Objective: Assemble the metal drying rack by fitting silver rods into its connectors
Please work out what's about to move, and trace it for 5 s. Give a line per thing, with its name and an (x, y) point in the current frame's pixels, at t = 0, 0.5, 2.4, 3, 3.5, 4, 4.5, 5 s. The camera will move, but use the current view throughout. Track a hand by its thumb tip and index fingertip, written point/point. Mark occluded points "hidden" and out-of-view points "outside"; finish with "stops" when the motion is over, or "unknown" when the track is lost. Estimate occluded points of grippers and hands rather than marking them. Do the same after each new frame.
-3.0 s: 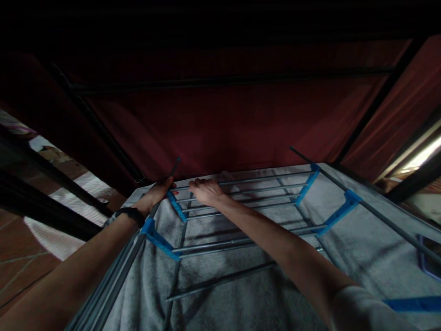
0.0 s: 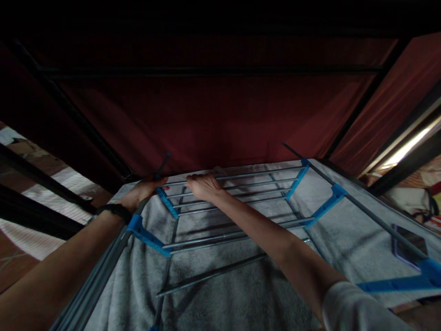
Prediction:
left hand: (170, 180)/(169, 180) (170, 181)/(170, 178) (167, 164)/(160, 162) (236, 245)/(243, 237) (223, 274)/(227, 267) (221, 274)/(226, 266) (212, 252)/(211, 247) (207, 242)/(208, 244)
right hand: (184, 186)/(189, 184) (186, 187)/(189, 184) (248, 259)/(236, 255) (262, 264)/(254, 257) (258, 262)/(253, 259) (273, 257)/(264, 249) (277, 235)/(271, 224) (267, 233)/(265, 226)

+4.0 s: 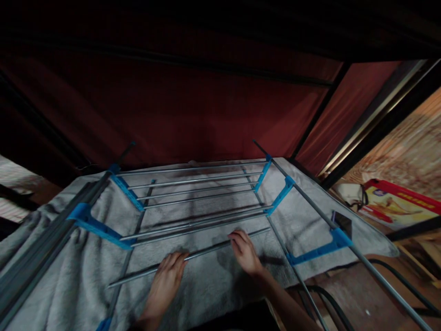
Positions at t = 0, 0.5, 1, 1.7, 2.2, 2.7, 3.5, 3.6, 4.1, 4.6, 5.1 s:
silver metal rod: (203, 251) (207, 254) (207, 254) (207, 254) (207, 254) (208, 253) (200, 253) (200, 252) (203, 248) (208, 238) (212, 234)
left hand: (184, 263)/(191, 256) (174, 241)/(176, 238) (169, 232)/(171, 235) (169, 229)/(172, 238) (169, 237)/(172, 237) (190, 266)/(194, 256) (182, 263)/(189, 258) (181, 262)/(188, 256) (181, 261)/(186, 255) (184, 257)/(188, 248) (186, 254)/(190, 245)
right hand: (234, 243)/(227, 237) (240, 223)/(236, 214) (232, 222)/(231, 217) (232, 221)/(232, 217) (233, 225)/(231, 214) (230, 249)/(225, 244) (229, 247)/(222, 243) (228, 246)/(222, 243) (229, 241)/(224, 238) (232, 228)/(228, 224) (237, 223)/(234, 219)

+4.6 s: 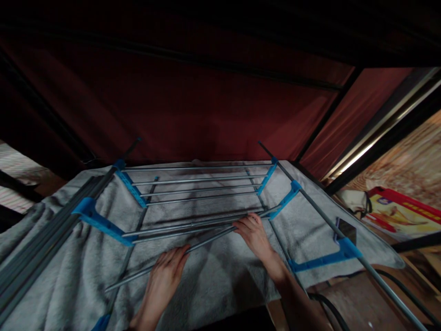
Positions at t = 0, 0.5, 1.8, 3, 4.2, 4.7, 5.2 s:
silver metal rod: (210, 239) (215, 235) (209, 242) (210, 252) (215, 246) stops
left hand: (186, 257)/(190, 248) (188, 255)/(192, 245) (184, 257)/(189, 250) (168, 268)/(176, 259) unknown
right hand: (235, 231)/(231, 226) (240, 226)/(237, 221) (238, 237)/(235, 232) (236, 251)/(234, 245) stops

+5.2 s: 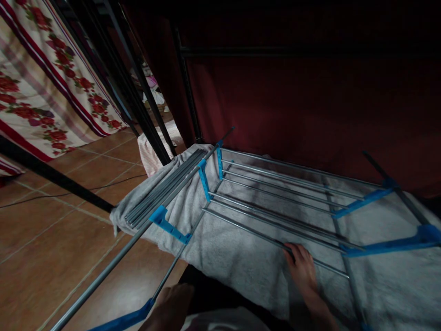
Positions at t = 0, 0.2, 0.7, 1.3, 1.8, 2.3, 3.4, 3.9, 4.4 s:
silver metal rod: (263, 238) (263, 237) (264, 235) (264, 230) (267, 230) (275, 224) (279, 213) (282, 208) (282, 198)
left hand: (186, 298)/(194, 297) (228, 244)/(234, 239) (243, 231)/(249, 229) (245, 229)/(249, 226) (246, 231)/(249, 225) (252, 226)/(255, 219) (259, 213)/(263, 206) (256, 205)/(263, 200) (258, 197)/(265, 192)
right hand: (286, 254)/(284, 247) (287, 253)/(284, 246) (293, 251)/(289, 243) (335, 254)/(334, 254) (351, 250)/(348, 251) (368, 238)/(366, 240) (384, 233)/(380, 234) (368, 235)/(367, 234) (365, 235)/(366, 232)

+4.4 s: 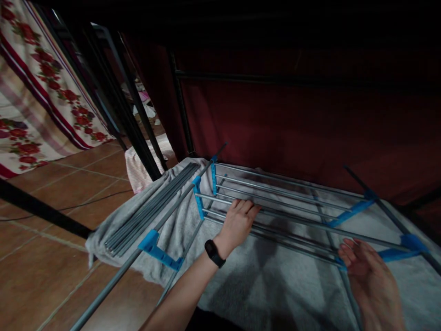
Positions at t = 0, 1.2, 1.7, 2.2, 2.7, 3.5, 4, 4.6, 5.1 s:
left hand: (254, 213)/(261, 208) (251, 209)/(262, 204) (252, 210)/(262, 203) (252, 210)/(262, 204) (251, 210)/(262, 203) (251, 210)/(262, 202) (251, 210)/(261, 203) (246, 205)/(261, 200) (247, 205)/(260, 200)
right hand: (358, 247)/(358, 245) (355, 246)/(355, 242) (355, 242)/(356, 241) (353, 240)/(354, 240) (353, 240)/(355, 240) (351, 239)/(354, 240) (350, 239)/(353, 240) (356, 237)/(350, 236) (390, 253)/(404, 245)

